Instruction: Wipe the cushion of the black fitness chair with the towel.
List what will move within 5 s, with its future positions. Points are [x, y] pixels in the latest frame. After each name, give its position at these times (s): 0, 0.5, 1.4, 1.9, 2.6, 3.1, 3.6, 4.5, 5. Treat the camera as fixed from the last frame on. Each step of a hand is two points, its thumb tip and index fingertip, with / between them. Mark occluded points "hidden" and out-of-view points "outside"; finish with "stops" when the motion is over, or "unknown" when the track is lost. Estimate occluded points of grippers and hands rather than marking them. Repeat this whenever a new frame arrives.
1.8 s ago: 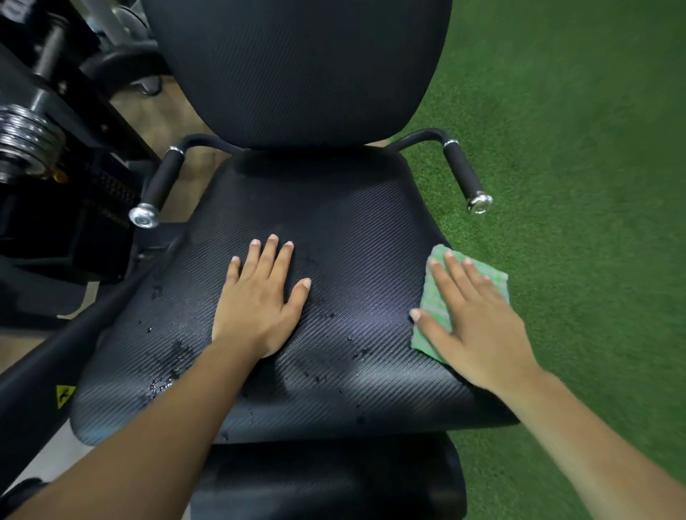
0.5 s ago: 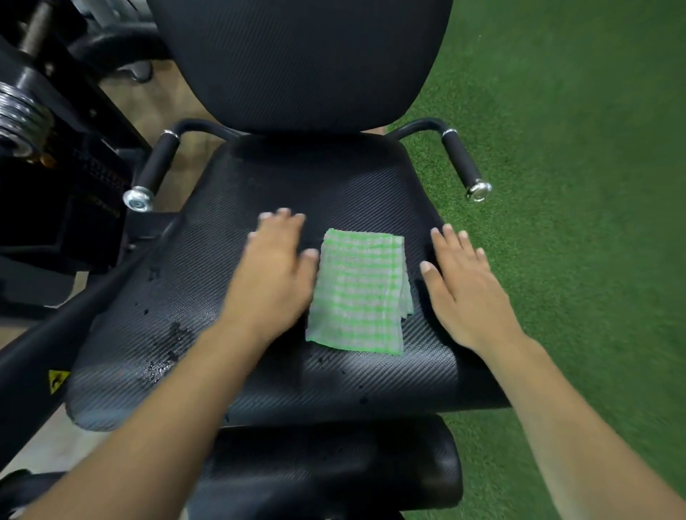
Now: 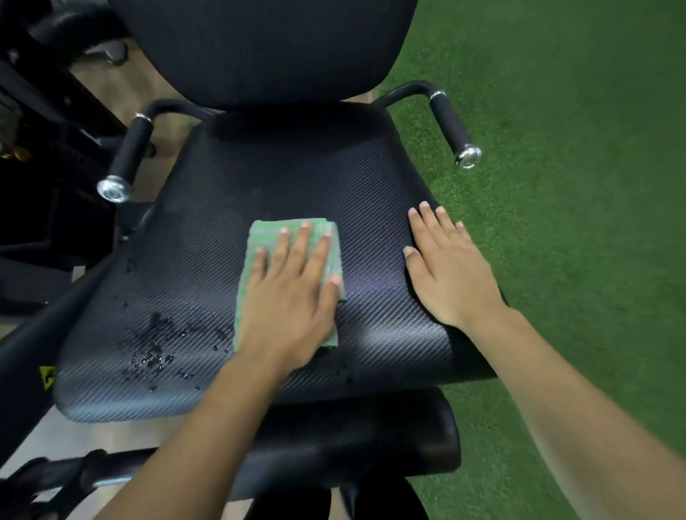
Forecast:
green checkered towel: [289, 285] [255, 294] [274, 321] [276, 339] [258, 348] [334, 339] [341, 342] [213, 355] [241, 351]
left hand: [333, 275]/[320, 232] [298, 280]/[293, 238] [310, 323]/[291, 272] [316, 338]/[305, 290] [263, 422]/[284, 311] [367, 410]/[370, 294] [374, 413]/[377, 299] [245, 430]/[237, 313] [266, 427]/[259, 312]
right hand: [411, 247]/[414, 206] [408, 244]/[415, 206] [380, 281]/[383, 241] [395, 298]/[398, 255] [376, 400]/[395, 285] [410, 404]/[416, 284] [421, 400]/[434, 287] [326, 415]/[320, 288] [329, 412]/[323, 288]

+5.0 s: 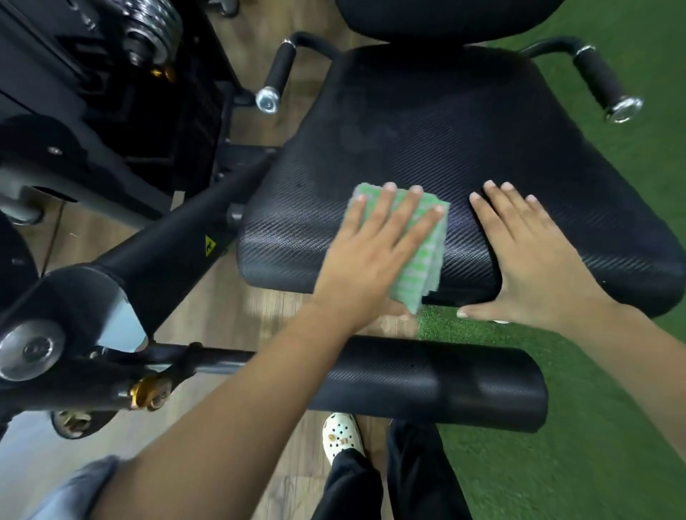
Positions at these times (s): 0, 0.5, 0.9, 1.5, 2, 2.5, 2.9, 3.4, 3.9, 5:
green checkered towel: [394, 244] [340, 239] [305, 227] [332, 172] [354, 148] [364, 144] [375, 124] [353, 104] [349, 93] [339, 108]
left hand: [400, 321]/[426, 206] [361, 319]/[369, 198] [359, 238]/[331, 170] [372, 158]/[345, 120] [388, 136]/[372, 101] [396, 139]/[397, 104] [402, 117]/[406, 88] [377, 94]/[382, 75] [368, 76]/[361, 60] [364, 96]/[340, 69]
right hand: [462, 320]/[479, 200] [463, 322]/[479, 201] [454, 284]/[478, 196] [465, 173]/[482, 143] [453, 144]/[470, 119] [433, 130]/[454, 109] [434, 127]/[454, 105] [417, 98]/[432, 79] [417, 101]/[432, 82] [414, 112]/[433, 91]

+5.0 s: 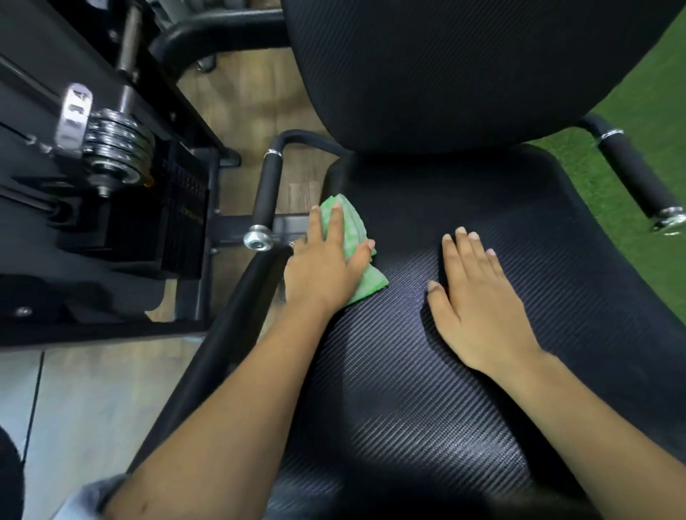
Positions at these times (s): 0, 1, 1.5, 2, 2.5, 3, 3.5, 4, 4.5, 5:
green checkered towel: [341, 251] [347, 402] [349, 359] [349, 297] [357, 243] [365, 201] [384, 212] [397, 207] [469, 213] [535, 188]
left hand: [369, 239]/[336, 202] [385, 398]/[379, 333] [376, 363]/[385, 303] [376, 297]/[380, 246] [386, 238]/[380, 198] [395, 194]/[379, 163] [408, 219]/[400, 180] [424, 218]/[419, 181] [491, 227]/[494, 188] [558, 195]/[572, 165]
right hand: [434, 277]/[450, 232] [453, 363]/[474, 303] [453, 361]/[474, 305] [478, 288]/[494, 243] [474, 290]/[490, 249] [469, 266]/[485, 224] [470, 267]/[486, 225] [492, 266]/[506, 224] [566, 277]/[582, 236] [571, 283]/[587, 245]

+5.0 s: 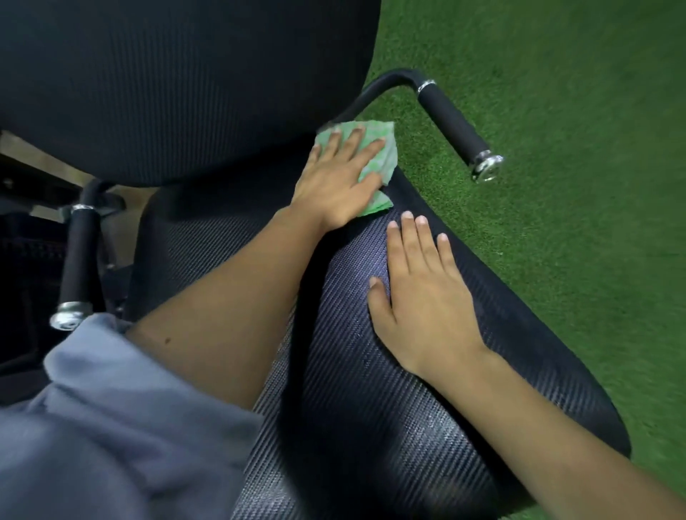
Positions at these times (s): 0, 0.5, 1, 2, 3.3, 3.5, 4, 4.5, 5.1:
green checkered towel: [354, 169] [181, 251] [227, 263] [221, 279] [182, 309] [191, 338] [186, 264] [197, 237] [218, 301]
left hand: [373, 171]/[381, 134] [201, 251]/[191, 216] [251, 262]/[247, 221] [242, 281]/[241, 233] [204, 310]/[205, 258] [208, 346]/[218, 289] [203, 264]/[202, 223] [221, 237]/[217, 199] [228, 313]/[243, 261]
right hand: [374, 275]/[397, 222] [375, 274]/[397, 219] [372, 277]/[397, 218] [370, 278]/[397, 221] [300, 320]/[322, 255] [300, 320]/[324, 258] [300, 319]/[320, 255] stops

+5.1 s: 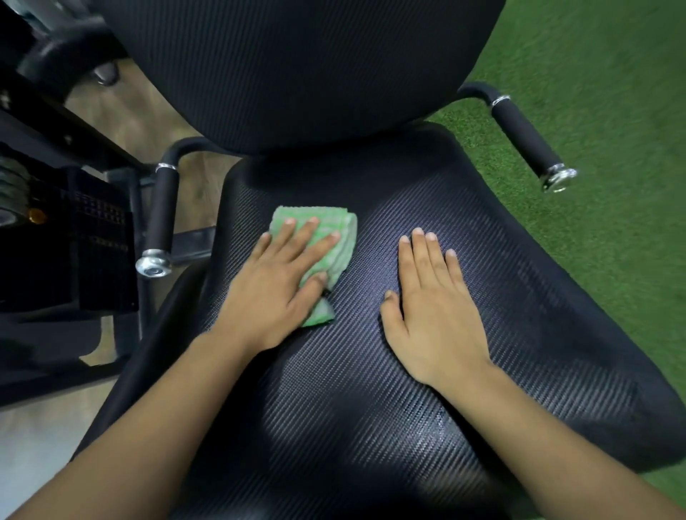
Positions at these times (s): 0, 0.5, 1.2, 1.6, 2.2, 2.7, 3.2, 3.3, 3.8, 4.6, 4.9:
green checkered towel: [309, 264] [318, 311] [389, 291] [391, 310] [452, 281] [479, 267] [527, 302] [526, 289] [539, 321] [533, 398] [629, 405]
left hand: [321, 275]/[331, 232] [305, 303]/[313, 255] [257, 295]/[252, 249] [269, 294]/[256, 248] [268, 294]/[256, 250] [270, 293]/[258, 252] [272, 296]/[258, 251] [271, 295]/[257, 251] [272, 297]/[258, 253] [432, 394]/[410, 324] [439, 415]/[412, 346]
right hand: [390, 289]/[407, 232] [395, 280]/[409, 232] [346, 283]/[385, 229] [347, 308]/[382, 253] [406, 275]/[447, 224] [436, 260]/[470, 212] [481, 292]/[516, 240] [487, 276]/[526, 230] [493, 307]/[527, 256] [481, 399]/[491, 329] [582, 394]/[586, 332]

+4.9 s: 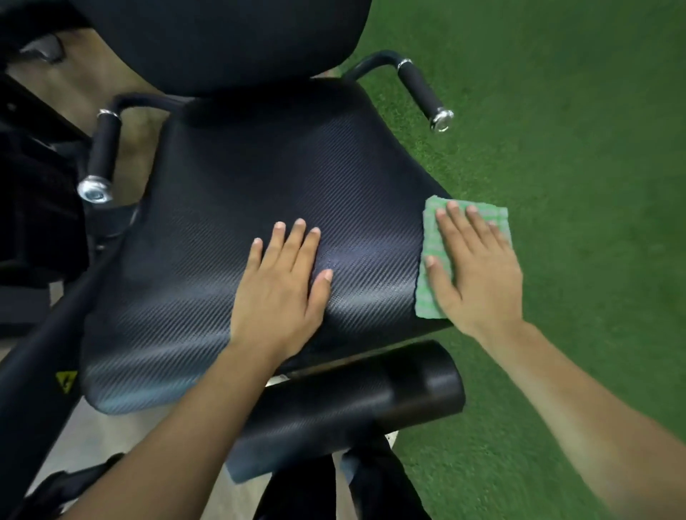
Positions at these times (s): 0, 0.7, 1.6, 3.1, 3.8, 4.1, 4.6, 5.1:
green checkered towel: [464, 258] [466, 280] [419, 286] [444, 253] [353, 265] [345, 296] [327, 297] [305, 308]
left hand: [324, 268]/[311, 230] [366, 317]/[319, 238] [358, 361]/[310, 258] [230, 283]/[211, 242] [215, 280]/[187, 242] stops
right hand: [429, 250]/[441, 215] [430, 329]/[436, 220] [392, 361]/[390, 245] [408, 235]/[428, 188] [308, 257]/[342, 207] [308, 310]/[326, 246] [290, 311]/[308, 246] [264, 329]/[281, 261]

